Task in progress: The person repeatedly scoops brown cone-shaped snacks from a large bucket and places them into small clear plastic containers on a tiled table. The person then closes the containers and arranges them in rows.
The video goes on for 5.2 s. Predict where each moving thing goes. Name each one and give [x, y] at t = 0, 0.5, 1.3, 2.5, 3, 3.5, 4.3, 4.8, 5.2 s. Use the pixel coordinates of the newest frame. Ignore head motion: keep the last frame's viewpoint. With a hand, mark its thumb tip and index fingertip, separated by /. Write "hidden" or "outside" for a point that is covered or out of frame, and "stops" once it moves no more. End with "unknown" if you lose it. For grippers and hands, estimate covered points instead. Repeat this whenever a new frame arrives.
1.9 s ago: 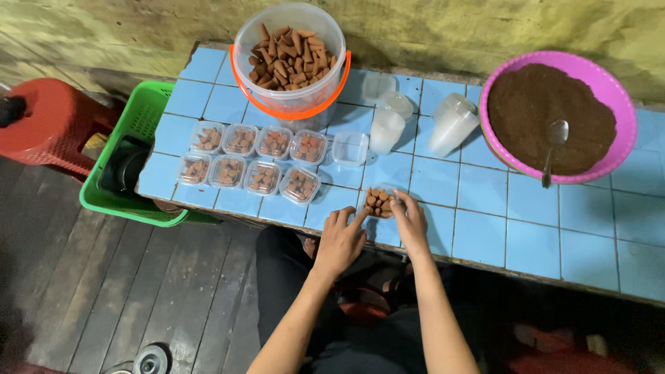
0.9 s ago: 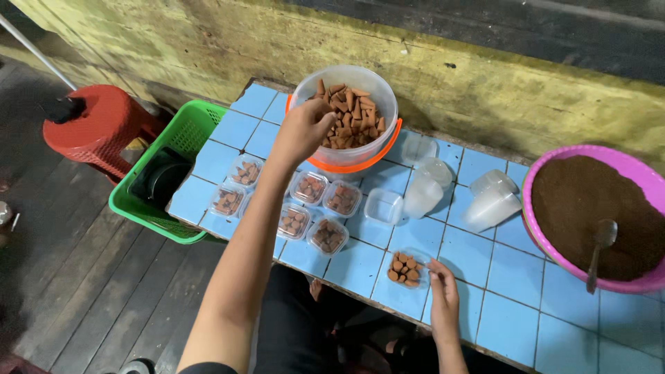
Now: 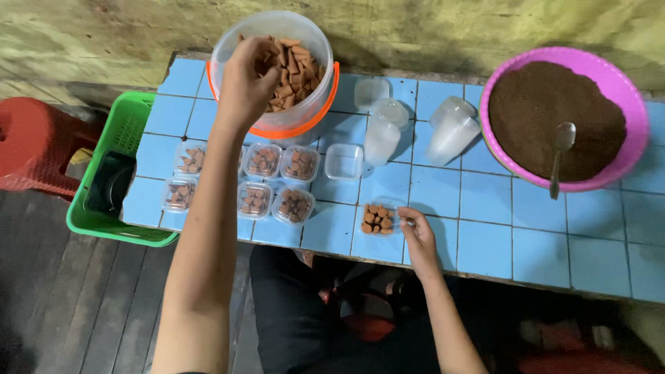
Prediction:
clear square plastic lid: [372, 93] [372, 93] [372, 93] [372, 93] [372, 93] [373, 94] [385, 57] [407, 170] [387, 244]
brown cone-shaped snack: [267, 57] [359, 217] [380, 222] hidden hidden hidden hidden hidden hidden
left hand: [275, 68]/[279, 62] [360, 217]/[357, 205] [385, 238]/[383, 238] [375, 243]/[377, 236] [365, 126]/[369, 113] [367, 110]/[357, 102] [381, 77]/[361, 54] [384, 181]/[384, 157] [374, 240]/[374, 222]
right hand: [403, 221]/[399, 210] [397, 224]/[397, 209] [398, 227]/[398, 209] [399, 227]/[399, 209] [420, 119]/[415, 113] [391, 87]/[390, 96] [402, 76]/[404, 63] [418, 168]/[422, 164] [401, 241]/[402, 238]

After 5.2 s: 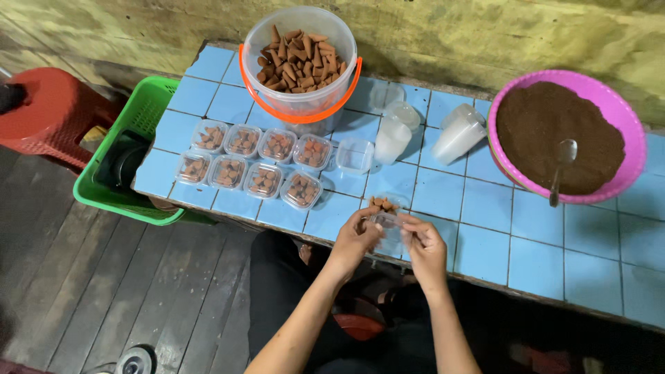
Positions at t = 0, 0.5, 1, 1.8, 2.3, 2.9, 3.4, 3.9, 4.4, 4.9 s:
clear square plastic lid: [388, 232] [381, 210] stops
left hand: [377, 223]/[378, 209] [367, 210]/[358, 193] [378, 213]/[369, 193] [374, 228]/[370, 192] [364, 224]/[371, 192] [358, 218]/[372, 191] [359, 211]/[371, 190] [360, 210]/[371, 191] [360, 212]/[374, 192] [361, 205]/[370, 192]
right hand: [402, 229]/[403, 225] [397, 224]/[408, 199] [394, 226]/[406, 200] [397, 224]/[402, 199] [395, 228]/[404, 200] [399, 225]/[403, 200] [400, 222]/[402, 201] [400, 219]/[402, 200] [401, 219]/[399, 199] [404, 211]/[404, 198]

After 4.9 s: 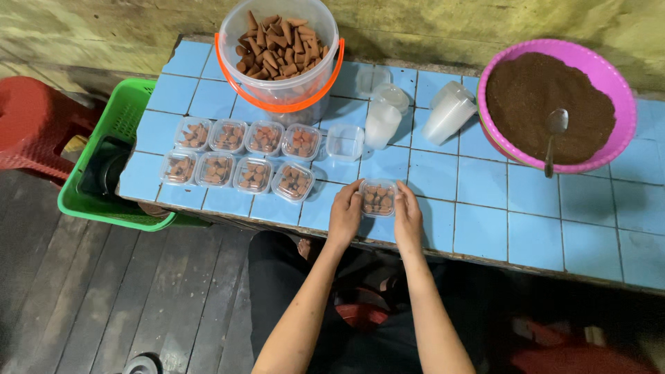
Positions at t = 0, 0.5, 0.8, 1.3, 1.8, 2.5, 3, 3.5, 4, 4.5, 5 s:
left hand: [355, 193]/[363, 179] [358, 190]/[367, 184] [355, 191]/[366, 195] [356, 189]/[365, 198] [365, 185]/[372, 193] [373, 185]/[375, 192] [360, 188]/[372, 180] [361, 191]/[369, 181] [360, 194]/[366, 177] [357, 199]/[368, 178] [358, 211]/[368, 179]
right hand: [399, 196]/[398, 183] [397, 194]/[391, 184] [398, 187]/[390, 185] [397, 187]/[389, 187] [387, 180]/[383, 192] [386, 181]/[382, 183] [399, 182]/[385, 181] [398, 200]/[394, 180] [397, 200]/[390, 181] [395, 205]/[391, 182] [384, 210]/[394, 182]

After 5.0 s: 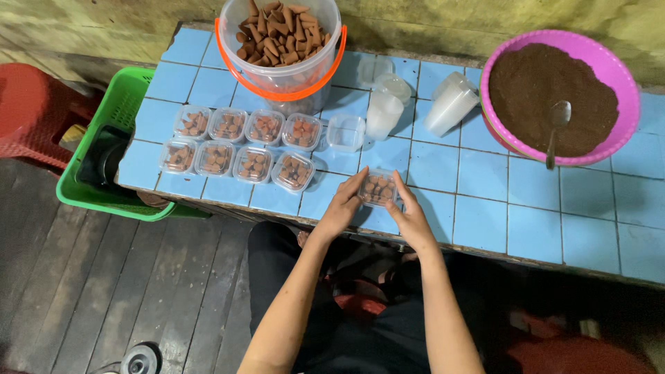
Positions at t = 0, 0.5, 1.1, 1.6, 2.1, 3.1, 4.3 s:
small clear plastic container: [378, 189] [379, 190] [378, 190] [369, 186] [337, 184] stops
clear square plastic lid: [378, 187] [379, 187] [378, 188] [369, 184] [337, 182] stops
left hand: [358, 200]/[367, 168] [369, 203]/[366, 168] [373, 203]/[366, 168] [358, 192]/[349, 178] [329, 192]/[316, 177] [345, 148]/[332, 131] [349, 137]/[335, 123]
right hand: [383, 199]/[394, 171] [374, 204]/[395, 170] [377, 203]/[395, 169] [376, 198]/[389, 172] [345, 195]/[356, 168] [356, 152]/[372, 137] [362, 147]/[376, 128]

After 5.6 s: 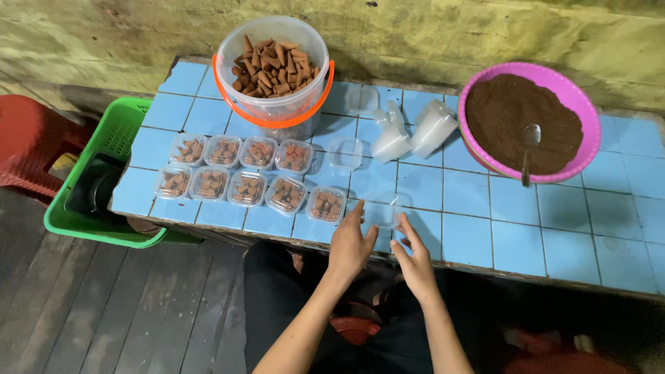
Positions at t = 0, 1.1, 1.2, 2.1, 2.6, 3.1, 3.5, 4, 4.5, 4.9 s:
left hand: [376, 228]/[361, 201] [332, 200]/[337, 194] [317, 184]/[322, 177] [254, 61]/[245, 38] [259, 77]/[258, 61] [257, 80]/[265, 71] [261, 74]/[264, 73] [262, 59]/[255, 64] [260, 52]/[256, 52] [255, 57]/[252, 51]
right hand: [392, 243]/[402, 216] [410, 214]/[404, 201] [405, 200]/[399, 186] [291, 55]/[280, 51] [275, 67]/[277, 56] [291, 81]/[287, 74] [294, 87]/[285, 75] [275, 72]/[274, 63] [274, 61]/[270, 39] [279, 56]/[272, 42]

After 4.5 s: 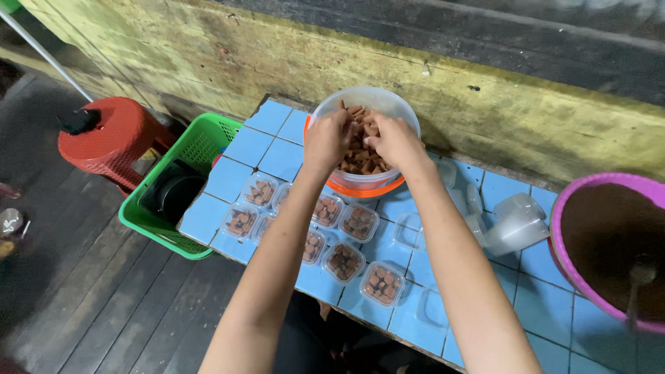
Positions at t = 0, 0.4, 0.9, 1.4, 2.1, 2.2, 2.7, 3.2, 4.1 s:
brown cone-shaped snack: hidden [352, 131] [400, 208] [431, 297] hidden hidden hidden hidden hidden
brown cone-shaped snack: hidden [384, 134] [463, 222] [456, 308] [446, 306] [445, 304] [442, 302] stops
left hand: [356, 126]/[351, 124] [353, 135]/[351, 129] [396, 205]/[395, 200] [427, 293]/[426, 290] [430, 295]/[430, 295] [428, 296]/[430, 294] [427, 297]/[426, 298] [434, 294]/[427, 297] [432, 291]/[431, 292]
right hand: [369, 141]/[369, 117] [377, 140]/[374, 126] [449, 224]/[450, 210] [452, 309]/[451, 299] [444, 313]/[446, 304] [443, 311]/[445, 303] [441, 310]/[444, 303] [443, 307]/[447, 301] [443, 303]/[445, 293]

